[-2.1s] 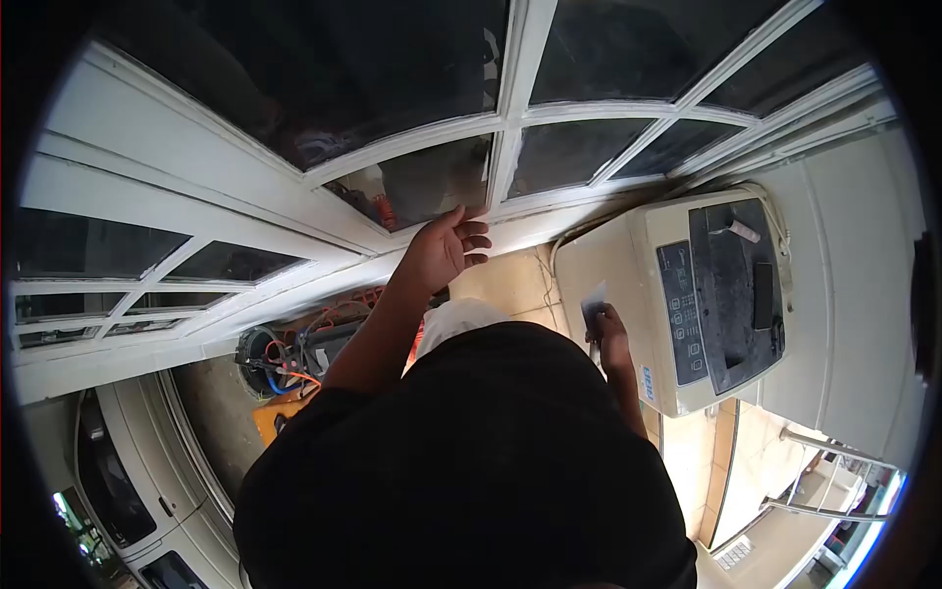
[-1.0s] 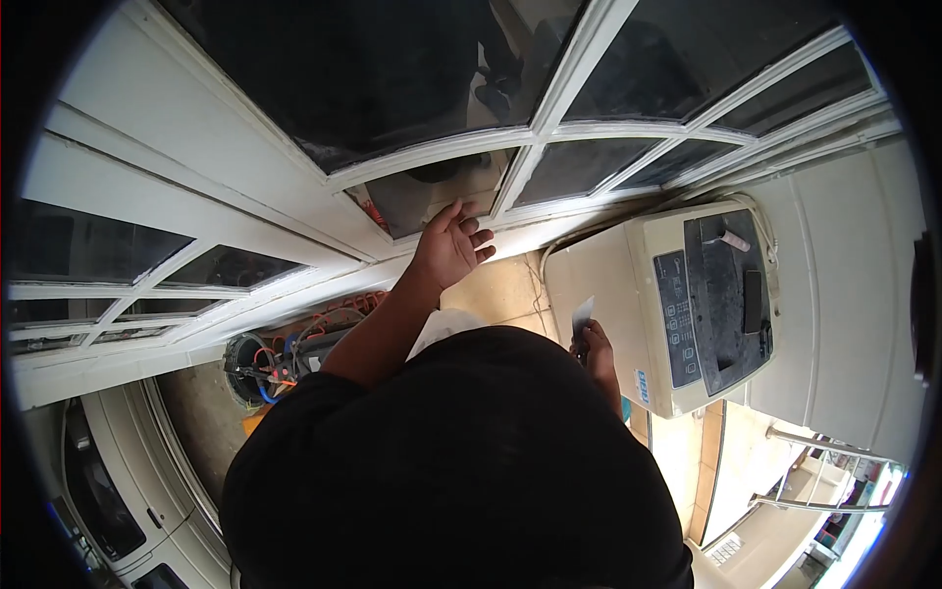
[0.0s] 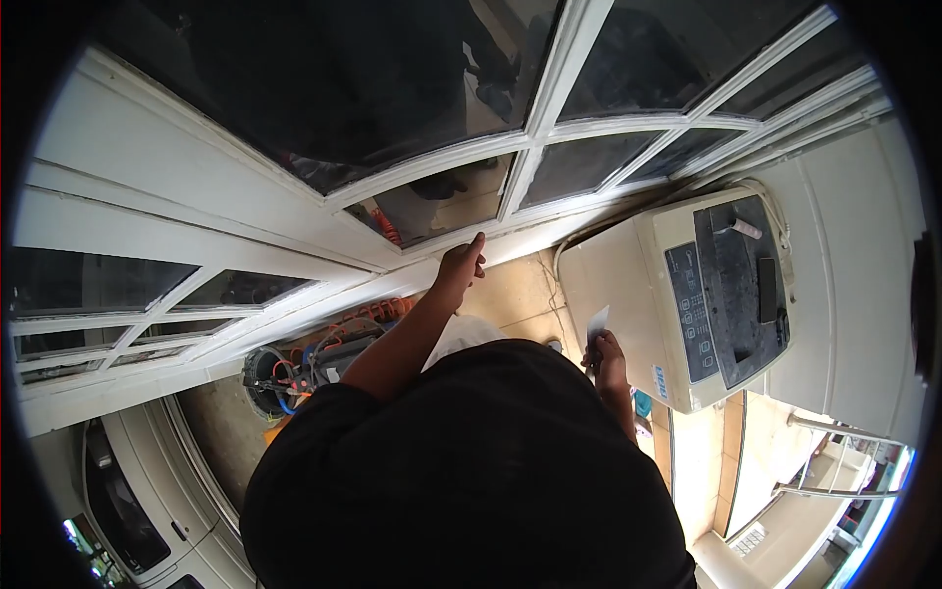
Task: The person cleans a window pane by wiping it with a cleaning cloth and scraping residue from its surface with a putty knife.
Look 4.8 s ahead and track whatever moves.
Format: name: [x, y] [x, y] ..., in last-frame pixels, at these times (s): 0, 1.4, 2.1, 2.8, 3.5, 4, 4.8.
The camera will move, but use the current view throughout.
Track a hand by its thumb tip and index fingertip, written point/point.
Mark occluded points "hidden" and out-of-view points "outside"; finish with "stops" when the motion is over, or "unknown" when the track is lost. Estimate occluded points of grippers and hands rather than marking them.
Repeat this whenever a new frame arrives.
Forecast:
metal putty knife: [595, 333] [611, 326] [480, 229] [478, 222] stops
left hand: [482, 235]/[484, 262] [511, 248]/[519, 245] [466, 289]/[462, 236] [449, 290]/[459, 267] [447, 284]/[459, 263] stops
right hand: [599, 337]/[591, 333] [619, 327]/[610, 333] [493, 231]/[487, 243] [488, 226]/[485, 238] [488, 225]/[483, 235] [492, 225]/[487, 237] [493, 221]/[486, 229]

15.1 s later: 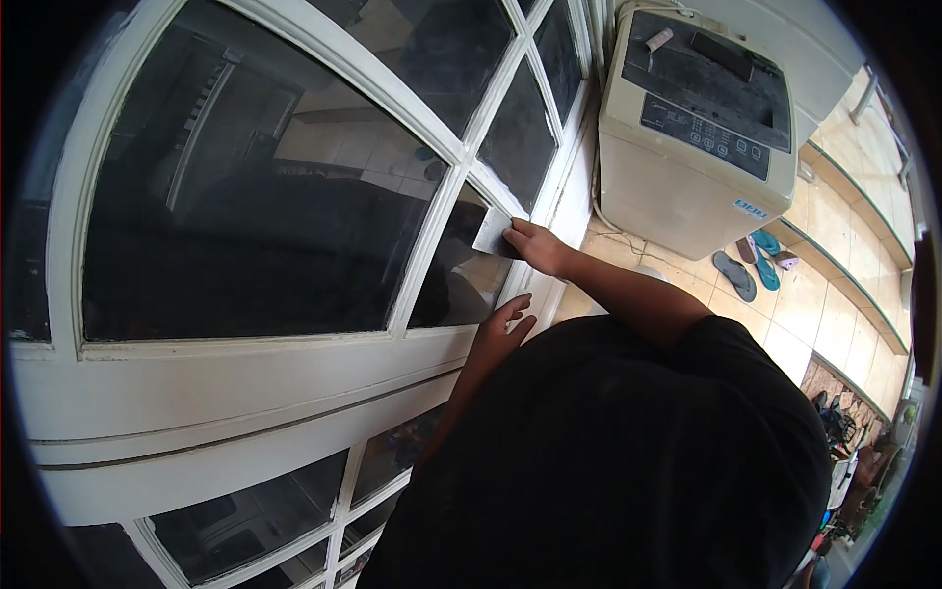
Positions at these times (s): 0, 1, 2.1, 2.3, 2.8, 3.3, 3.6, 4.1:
left hand: [535, 319]/[528, 297] [536, 298]/[491, 250] unknown

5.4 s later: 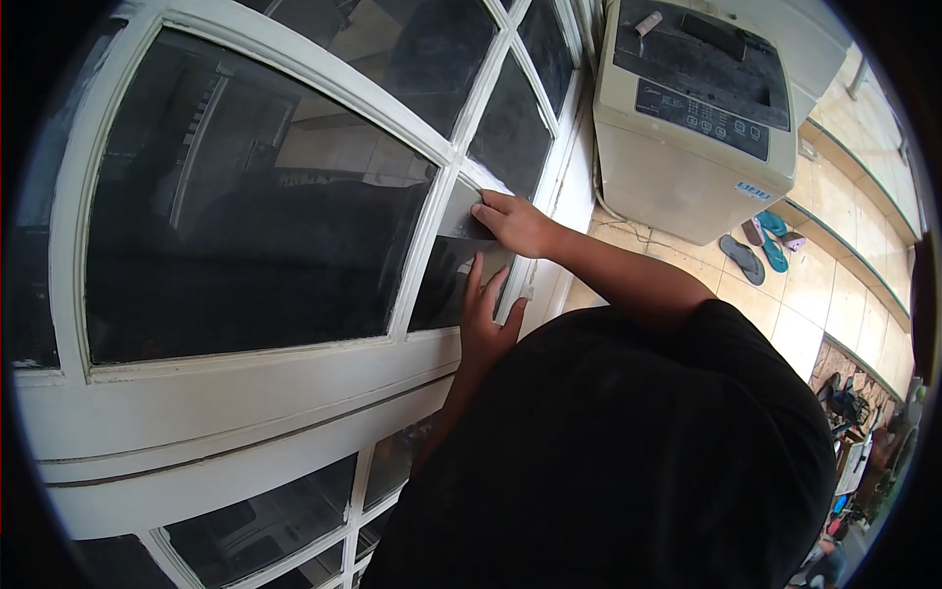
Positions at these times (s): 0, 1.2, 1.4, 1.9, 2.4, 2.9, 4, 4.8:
metal putty knife: [465, 215] [593, 217] [589, 219] [547, 232] [505, 243] stops
left hand: [524, 301]/[504, 269] [528, 251]/[482, 215] [529, 252]/[496, 208] [529, 258]/[516, 277] [541, 299]/[535, 304] [540, 309]/[536, 313] [535, 315]/[534, 317] [535, 316]/[533, 318]
right hand: [475, 208]/[485, 221] [599, 214]/[605, 223] [595, 215]/[602, 223] [555, 225]/[562, 232] [514, 238]/[516, 249] stops

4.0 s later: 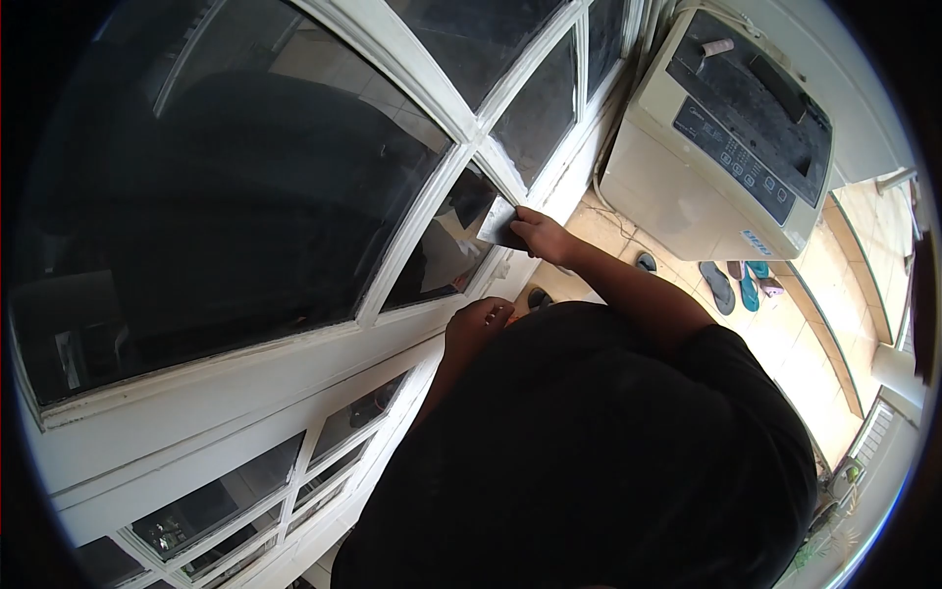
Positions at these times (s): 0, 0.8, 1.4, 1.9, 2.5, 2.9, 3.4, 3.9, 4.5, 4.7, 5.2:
metal putty knife: [500, 225] [501, 223] [499, 222] [494, 218] [487, 211] [486, 215] [488, 213] [491, 220] stops

